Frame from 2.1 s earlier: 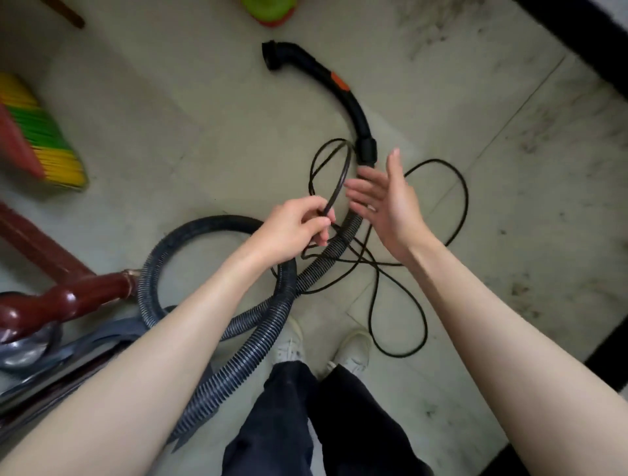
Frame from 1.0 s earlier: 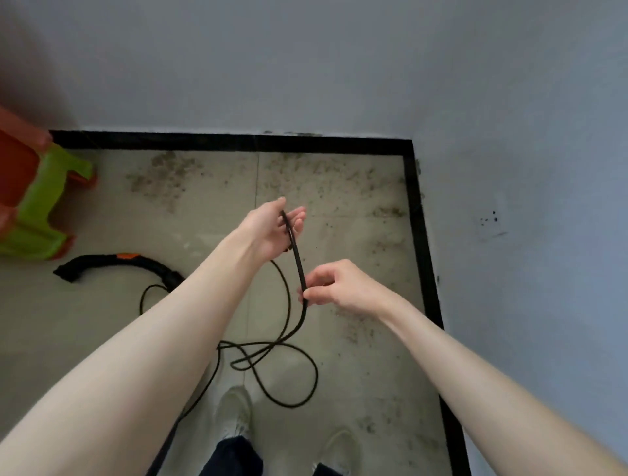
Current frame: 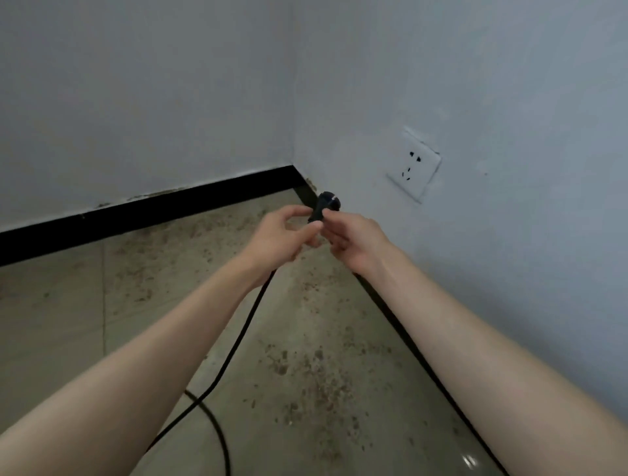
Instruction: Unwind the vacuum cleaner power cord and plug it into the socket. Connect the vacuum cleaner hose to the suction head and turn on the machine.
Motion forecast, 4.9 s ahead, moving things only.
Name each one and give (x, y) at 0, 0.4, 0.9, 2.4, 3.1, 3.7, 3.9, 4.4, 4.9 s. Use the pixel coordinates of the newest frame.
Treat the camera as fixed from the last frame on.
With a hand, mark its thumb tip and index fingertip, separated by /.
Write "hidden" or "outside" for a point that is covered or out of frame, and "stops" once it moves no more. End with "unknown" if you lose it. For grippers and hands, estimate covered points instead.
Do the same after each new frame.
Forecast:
black power cord with plug: (240, 336) (299, 311) (329, 288) (402, 161) outside stops
left hand: (319, 224)/(313, 211) (381, 185)/(376, 183) (394, 171)/(392, 167) (408, 156)/(403, 155) outside unknown
right hand: (321, 214)/(319, 215) (457, 178)/(448, 131) (451, 175)/(439, 128) (454, 177)/(440, 129) outside unknown

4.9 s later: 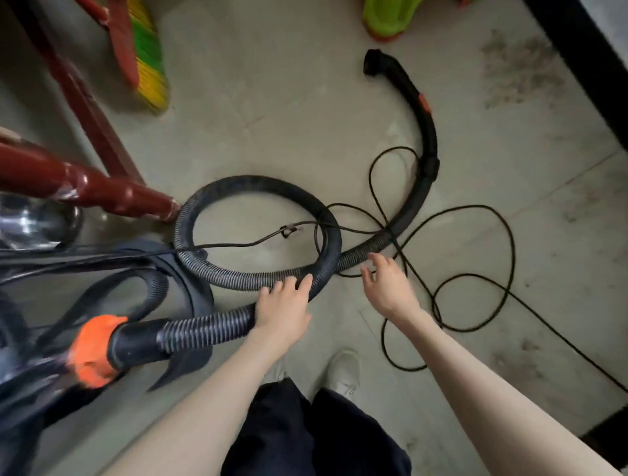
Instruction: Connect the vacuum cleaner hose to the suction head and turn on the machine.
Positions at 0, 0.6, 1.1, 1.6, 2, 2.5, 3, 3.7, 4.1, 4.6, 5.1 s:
black ribbed vacuum hose with handle and nozzle: (294, 277) (318, 254) (375, 272) (436, 243) outside hidden hidden hidden hidden hidden hidden
left hand: (308, 306)/(308, 264) (322, 267)/(321, 235) (340, 327)/(354, 272) outside/(603, 206) unknown
right hand: (363, 265)/(369, 253) (319, 258)/(314, 259) (431, 204)/(391, 213) (529, 311)/(473, 275) unknown

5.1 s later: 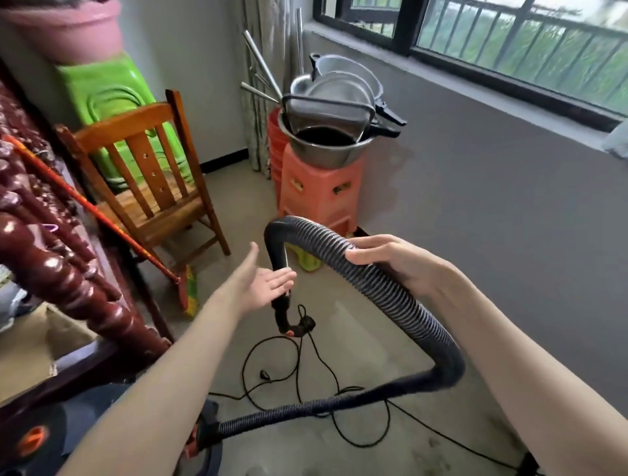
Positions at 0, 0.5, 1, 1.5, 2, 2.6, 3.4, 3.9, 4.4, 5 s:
black ribbed vacuum hose with handle and nozzle: (383, 290) (338, 346) (347, 334) (349, 328) (291, 370) (266, 377) (307, 305) (291, 307) (219, 373) outside
left hand: (259, 242)/(282, 272) (336, 297)/(335, 288) (303, 321)/(306, 315) (237, 255)/(249, 268) (300, 295)/(285, 277) (272, 338)/(273, 318) (266, 264)/(256, 253) (195, 227)/(197, 221) (103, 298)/(119, 288) outside
right hand: (341, 262)/(328, 258) (334, 250)/(329, 271) (295, 257)/(299, 263) (324, 312)/(314, 306) (279, 215)/(276, 237) (252, 210)/(251, 216) (202, 171)/(214, 167) (235, 280)/(242, 278) (152, 344)/(174, 339) (84, 427)/(101, 430)

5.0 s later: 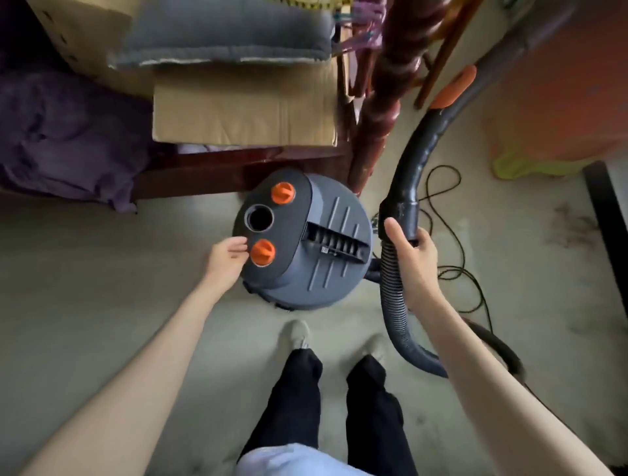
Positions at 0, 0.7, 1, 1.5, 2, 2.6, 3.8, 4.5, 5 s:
black ribbed vacuum hose with handle and nozzle: (394, 294) (347, 306) (341, 295) (353, 293) (357, 291) (417, 306) outside outside outside
orange vacuum control knob: (283, 193) (283, 193) (283, 193) (283, 195) (285, 193) (296, 195) hidden hidden hidden
left hand: (243, 258)/(242, 243) (264, 257)/(262, 250) (269, 225)/(269, 217) (282, 179)/(272, 191) (284, 186)/(271, 194) (411, 201)/(411, 221) outside outside outside
right hand: (384, 218)/(389, 230) (340, 235)/(345, 247) (340, 225)/(346, 240) (360, 232)/(362, 243) (361, 230)/(366, 242) (420, 245)/(418, 255) outside outside outside

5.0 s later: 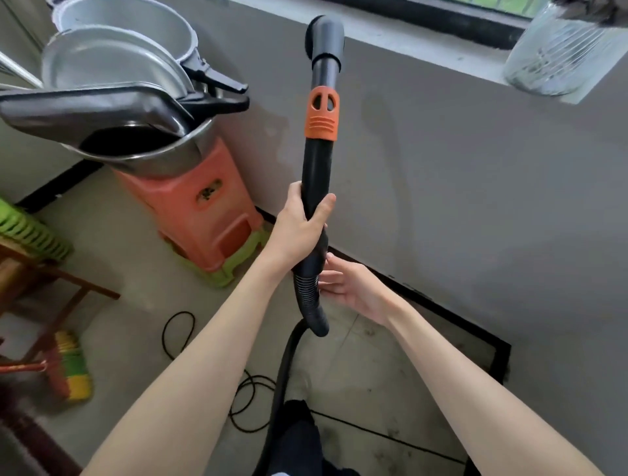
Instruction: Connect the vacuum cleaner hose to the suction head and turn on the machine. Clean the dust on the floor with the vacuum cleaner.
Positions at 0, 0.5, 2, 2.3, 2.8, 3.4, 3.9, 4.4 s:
black power cord with plug: (255, 383) (255, 383) (255, 383) (255, 383) (255, 383) (380, 434) (403, 436) (411, 436)
black ribbed vacuum hose with handle and nozzle: (307, 290) (298, 330) (335, 319) (326, 309) (330, 316) (391, 391) (406, 395) (405, 396)
left hand: (332, 193)/(318, 190) (299, 268)/(304, 281) (273, 304)/(273, 306) (273, 302)/(276, 303) (310, 317)/(308, 315) (387, 350)/(380, 341) (403, 355)/(395, 343) (405, 359)/(398, 347)
right hand: (323, 254)/(305, 265) (306, 256)/(298, 266) (283, 340)/(293, 333) (289, 338)/(296, 327) (337, 334)/(341, 329) (508, 466)/(504, 471) outside outside

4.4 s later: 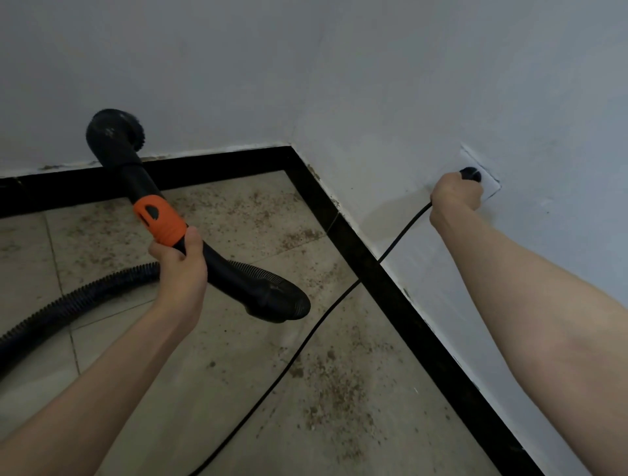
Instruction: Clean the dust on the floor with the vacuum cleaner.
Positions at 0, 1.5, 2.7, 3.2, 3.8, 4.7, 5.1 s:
black power cord with plug: (314, 332) outside stops
black ribbed vacuum hose with handle and nozzle: (255, 290) outside outside (4, 321) outside outside outside
left hand: (190, 227)/(163, 232) outside (145, 339)/(144, 287) (145, 346)/(145, 301) outside outside outside
right hand: (456, 176)/(451, 183) outside outside outside outside (35, 161)/(45, 164) outside/(4, 214)

